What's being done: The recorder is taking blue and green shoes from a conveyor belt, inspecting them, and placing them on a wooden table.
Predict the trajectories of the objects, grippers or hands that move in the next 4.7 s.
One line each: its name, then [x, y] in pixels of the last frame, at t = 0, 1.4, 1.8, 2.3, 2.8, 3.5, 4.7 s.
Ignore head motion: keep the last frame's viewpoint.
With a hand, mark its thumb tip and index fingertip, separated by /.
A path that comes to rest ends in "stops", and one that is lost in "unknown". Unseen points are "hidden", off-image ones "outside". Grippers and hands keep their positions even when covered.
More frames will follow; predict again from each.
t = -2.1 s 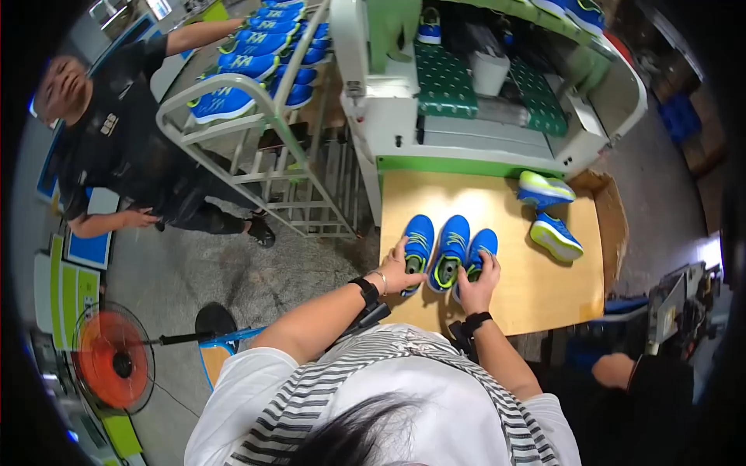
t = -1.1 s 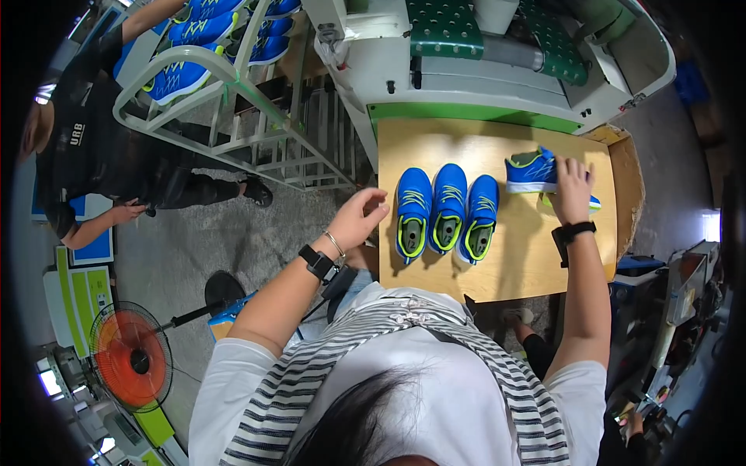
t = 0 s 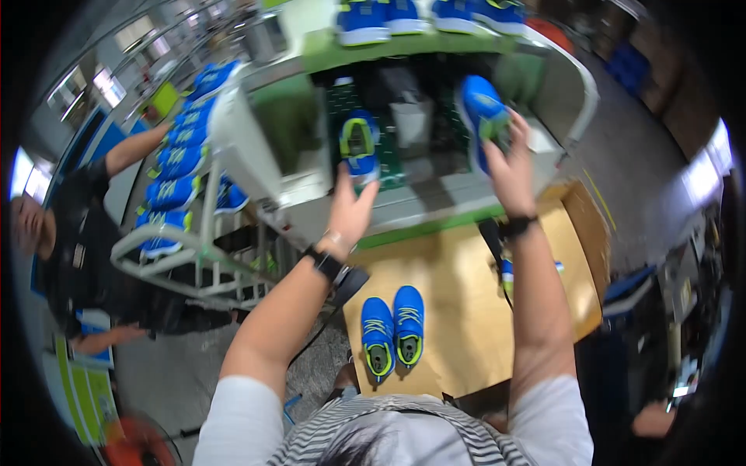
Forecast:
blue and green sneaker: [484, 116] [200, 310] stops
blue and green sneaker: [359, 146] [214, 207] stops
blue and green sneaker: [509, 274] [453, 326] [450, 330] [451, 330] [449, 330] [449, 334] [414, 314]
left hand: [375, 183]/[353, 159] [391, 350]/[375, 313] stops
right hand: [491, 140]/[508, 111] [447, 344]/[461, 313] [440, 344]/[463, 318] [442, 343]/[463, 316] [442, 343]/[462, 316] [442, 345]/[462, 318] [445, 324]/[455, 286]

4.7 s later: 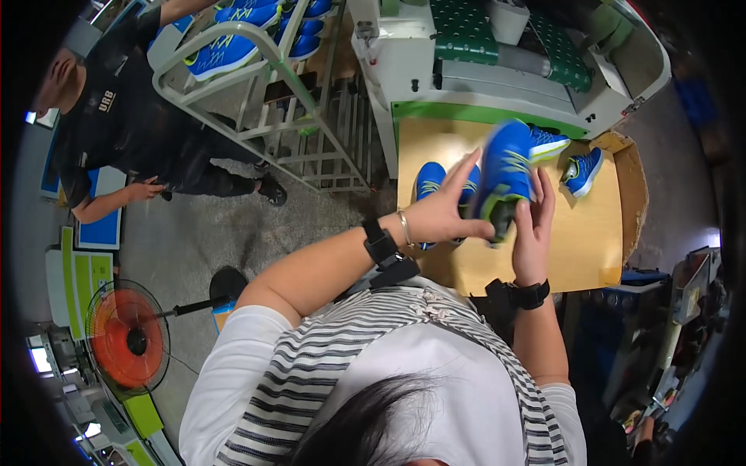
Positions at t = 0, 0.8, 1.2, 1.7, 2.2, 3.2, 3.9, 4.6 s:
blue and green sneaker: [467, 190] [576, 52] [554, 22] stops
blue and green sneaker: [504, 177] [467, 24] [468, 5] stops
blue and green sneaker: [544, 144] [544, 144] [544, 144] [499, 186] [468, 207] hidden [571, 70] [556, 21]
blue and green sneaker: hidden hidden hidden hidden [528, 160] [476, 206] [473, 13] [469, 5]
left hand: [491, 236]/[474, 155] [484, 11]/[444, 5] [418, 186]/[417, 158] [414, 216]/[401, 191] [424, 226]/[411, 200] [457, 245]/[471, 179] [491, 26]/outside [449, 224]/[449, 205]
right hand: [527, 200]/[540, 169] [580, 78]/[601, 60] [512, 127]/[550, 119] [486, 214]/[511, 183] [451, 230]/[471, 203] [520, 169]/[508, 165] [575, 110]/[593, 93] [452, 200]/[450, 189]

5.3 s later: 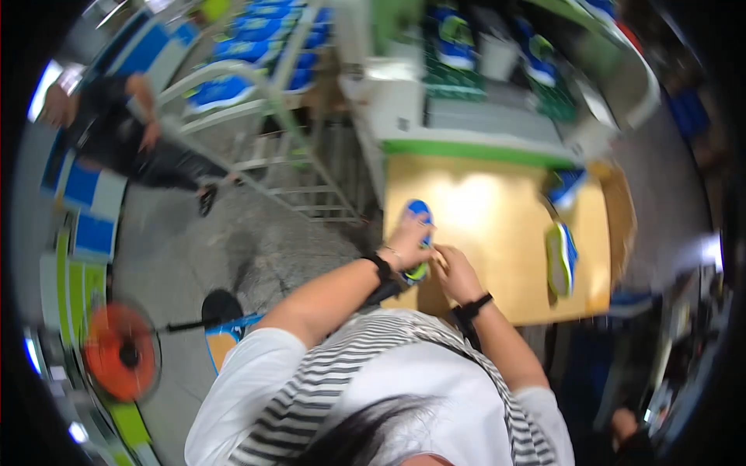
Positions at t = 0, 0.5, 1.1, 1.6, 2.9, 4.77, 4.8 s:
blue and green sneaker: [416, 239] [423, 245] [422, 262] [422, 262] [422, 262] [521, 210] [532, 194]
blue and green sneaker: [565, 186] [565, 186] [565, 186] [580, 223] [547, 71] [538, 36] [538, 36]
blue and green sneaker: [561, 259] [565, 266] [453, 202] [429, 204] [473, 48] [465, 20] [465, 20]
blue and green sneaker: hidden hidden hidden hidden hidden [479, 207] [482, 188]
left hand: [433, 254]/[433, 232] [439, 261]/[440, 235] [423, 219]/[421, 200] [407, 244]/[401, 209] [477, 81]/[446, 55] [480, 205]/[475, 185] [483, 190]/[474, 166]
right hand: [439, 263]/[441, 247] [554, 282]/[571, 277] [516, 195]/[529, 170] [568, 231]/[583, 236] [549, 110]/[566, 88] [528, 228]/[538, 217] [539, 215]/[551, 204]

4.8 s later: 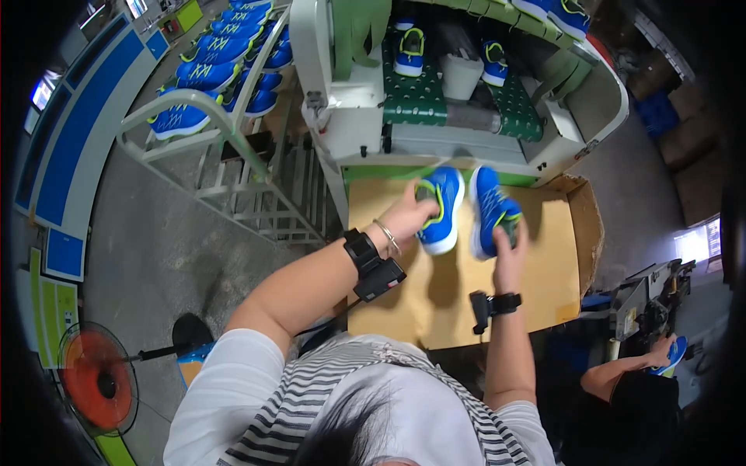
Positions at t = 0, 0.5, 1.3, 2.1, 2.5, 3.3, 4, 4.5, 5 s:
blue and green sneaker: [492, 212] [517, 97] [523, 76] stops
blue and green sneaker: [439, 210] [424, 81] [431, 57] stops
blue and green sneaker: hidden hidden [587, 259] [587, 259] [515, 221] [440, 246] [418, 259] [414, 258] [399, 271]
left hand: [442, 210]/[432, 184] [436, 99]/[402, 72] [380, 310]/[376, 262] unknown
right hand: [501, 230]/[514, 217] [517, 114]/[546, 103] [401, 310]/[412, 281] [402, 306]/[413, 279] [477, 229]/[498, 207] [424, 261]/[439, 235] [403, 267]/[418, 248] [402, 270]/[416, 250] [423, 243]/[434, 243]

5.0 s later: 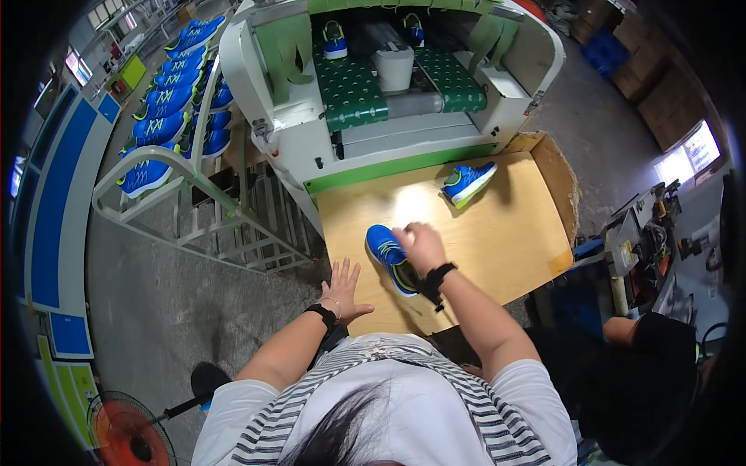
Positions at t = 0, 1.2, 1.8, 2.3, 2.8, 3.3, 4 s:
blue and green sneaker: [469, 183] [408, 251] [409, 256] stops
blue and green sneaker: hidden hidden hidden [480, 188] [466, 189] [432, 250] [438, 254]
right hand: [398, 234]/[410, 232] [411, 275]/[429, 248] [409, 275]/[427, 251] [411, 270]/[428, 249] [480, 168]/[489, 172] [445, 248]/[439, 245] [429, 301]/[458, 267]

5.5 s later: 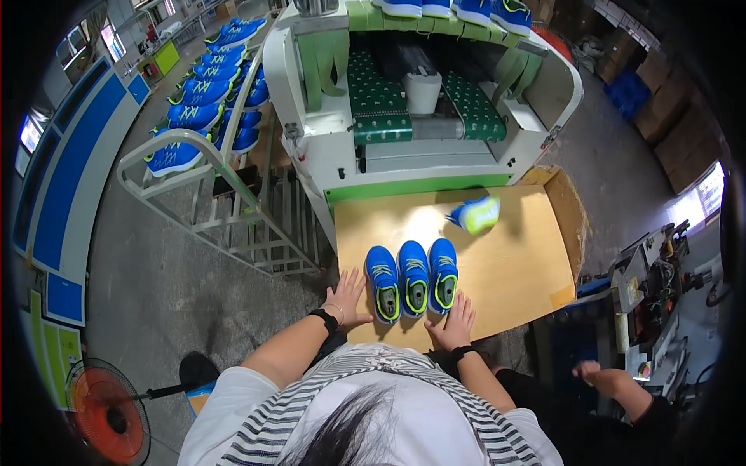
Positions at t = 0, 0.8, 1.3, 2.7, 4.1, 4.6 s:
blue and green sneaker: [476, 214] [460, 219] [433, 229] [372, 82] stops
blue and green sneaker: hidden hidden hidden [489, 218] [443, 273] [441, 271]
right hand: [426, 324]/[458, 294] [483, 219]/[482, 198] [458, 231]/[470, 194] [431, 205]/[451, 180] [436, 288]/[456, 264] [438, 286]/[456, 267]

